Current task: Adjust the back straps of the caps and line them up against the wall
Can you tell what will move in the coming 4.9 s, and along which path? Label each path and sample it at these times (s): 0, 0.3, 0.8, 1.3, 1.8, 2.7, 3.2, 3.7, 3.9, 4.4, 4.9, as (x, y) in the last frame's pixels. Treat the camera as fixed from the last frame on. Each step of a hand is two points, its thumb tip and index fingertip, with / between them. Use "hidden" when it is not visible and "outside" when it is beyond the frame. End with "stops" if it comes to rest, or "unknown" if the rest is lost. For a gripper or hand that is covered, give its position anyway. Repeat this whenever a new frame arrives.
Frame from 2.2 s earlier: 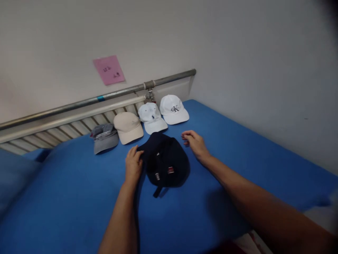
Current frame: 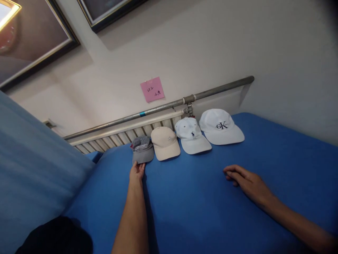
grey cap with lettering: (142, 150) (138, 154) (205, 201) (216, 206) (210, 197) (217, 201) (217, 202) (214, 199) stops
left hand: (135, 159)/(137, 158) (135, 168)/(135, 165) (166, 189)/(164, 180) (188, 188)/(185, 176) (195, 202)/(196, 187) (210, 223)/(215, 222) (216, 225)/(216, 229) (215, 220)/(213, 228) (217, 223)/(217, 232) (218, 226)/(216, 234) (212, 215)/(211, 224)
right hand: (228, 171)/(223, 172) (229, 172)/(223, 173) (230, 185)/(220, 196) (242, 200)/(235, 196) (235, 216)/(226, 222) (240, 235)/(233, 236) (229, 229)/(223, 228) (225, 222)/(224, 226) (225, 223)/(223, 224) (229, 226)/(230, 221) (224, 223)/(217, 221)

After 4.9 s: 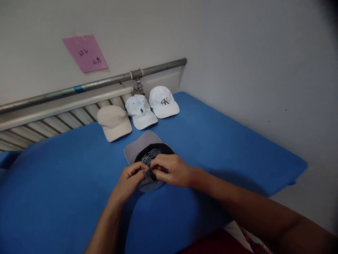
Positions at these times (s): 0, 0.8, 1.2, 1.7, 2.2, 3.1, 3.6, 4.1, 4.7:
grey cap with lettering: (150, 157) (149, 158) (150, 159) (149, 160) (150, 161) (146, 173) outside outside outside
left hand: (149, 169)/(148, 175) (152, 173)/(150, 179) (151, 173)/(149, 179) (150, 172)/(151, 173) (146, 179)/(146, 176) (102, 195)/(98, 190) outside (46, 239)/(45, 235) (109, 141)/(111, 139)
right hand: (156, 170)/(151, 171) (156, 175)/(156, 174) (158, 173)/(158, 172) (160, 165)/(152, 164) (165, 156)/(162, 158) (181, 127)/(181, 127) unknown

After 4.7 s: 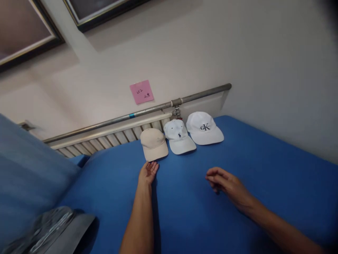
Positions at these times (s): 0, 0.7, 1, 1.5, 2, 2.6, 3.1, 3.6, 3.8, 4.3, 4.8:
beige cap: (154, 144) (166, 156) (197, 177) (192, 209) (198, 199) (196, 198) (196, 200) (196, 201) (197, 202) (196, 206) (198, 208)
left hand: (149, 162)/(150, 160) (157, 179)/(153, 175) (168, 186)/(165, 177) (153, 180)/(159, 171) (182, 200)/(180, 196) (193, 213)/(188, 198) (191, 213)/(189, 200) (194, 216)/(196, 205) (195, 217)/(196, 205) (193, 213)/(193, 203) (189, 210)/(189, 205)
right hand: (208, 175)/(208, 176) (207, 182)/(200, 171) (218, 180)/(214, 181) (207, 196)/(212, 198) (220, 168)/(217, 167) (208, 198)/(200, 200) (199, 209)/(198, 205) (203, 210)/(197, 211) (205, 207)/(196, 207) (200, 216)/(195, 216) (205, 218)/(209, 220)

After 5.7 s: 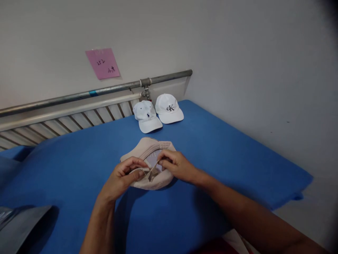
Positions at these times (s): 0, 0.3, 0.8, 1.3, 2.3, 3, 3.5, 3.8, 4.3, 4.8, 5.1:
beige cap: (151, 163) (156, 162) (163, 156) outside (16, 208) stops
pale cap with polo logo: (147, 116) (147, 116) (147, 116) (147, 116) (147, 116) (148, 132) (166, 165) (153, 166) (153, 159) stops
left hand: (144, 171)/(146, 166) (123, 158)/(126, 149) (126, 166)/(120, 161) (17, 193)/(10, 194) (144, 137)/(146, 137) (137, 151)/(136, 147) (132, 151)/(130, 145) (125, 160)/(131, 153) (143, 166)/(144, 165) (151, 167)/(154, 163) (153, 168)/(156, 164)
right hand: (161, 162)/(159, 164) (172, 145)/(172, 146) (188, 132)/(187, 130) (182, 133)/(181, 134) (169, 144)/(168, 144) (170, 139)/(169, 138) unknown

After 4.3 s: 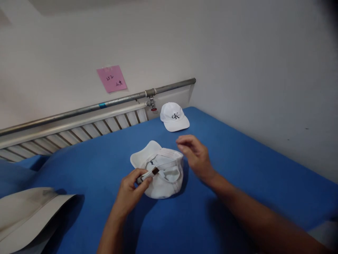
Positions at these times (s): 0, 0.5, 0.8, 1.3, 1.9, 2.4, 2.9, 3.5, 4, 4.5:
pale cap with polo logo: (160, 171) (160, 169) (160, 169) (158, 171) (160, 175) (161, 177) (162, 175) (153, 179) (2, 195) (51, 184)
left hand: (150, 178)/(151, 177) (158, 180)/(161, 174) (160, 180)/(164, 176) (156, 185)/(157, 168) (156, 186)/(158, 172) (156, 186)/(160, 181) (139, 172)/(142, 163) (124, 171)/(129, 167) (41, 188)/(40, 188) (130, 170)/(129, 169)
right hand: (178, 149)/(176, 146) (166, 175)/(161, 175) (167, 177)/(162, 177) (165, 176)/(157, 176) (168, 175)/(164, 175) (166, 176)/(163, 181) (179, 155)/(176, 157) (198, 137)/(196, 138) (192, 141)/(190, 142) (187, 142)/(186, 142)

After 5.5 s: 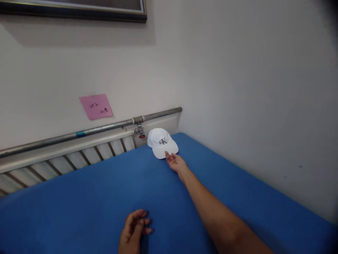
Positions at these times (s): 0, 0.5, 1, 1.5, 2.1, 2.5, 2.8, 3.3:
white CK cap: hidden (154, 146) (156, 241) outside outside outside outside outside
left hand: (144, 215)/(142, 211) (135, 217)/(129, 200) (115, 236)/(118, 239) outside/(143, 245) outside/(148, 237) outside/(152, 239) outside/(146, 235) outside/(151, 244)

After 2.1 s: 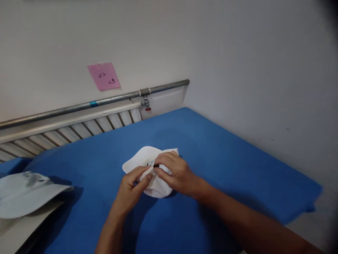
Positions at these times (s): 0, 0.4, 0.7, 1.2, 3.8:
white CK cap: (154, 171) (154, 171) (153, 173) (153, 176) (38, 176)
left hand: (151, 175)/(155, 166) (154, 176)/(158, 169) (149, 177)/(154, 166) (152, 181)/(157, 170) (118, 165)/(118, 165)
right hand: (158, 166)/(155, 167) (162, 170)/(154, 169) (163, 166)/(156, 166) (159, 175)/(154, 178) unknown

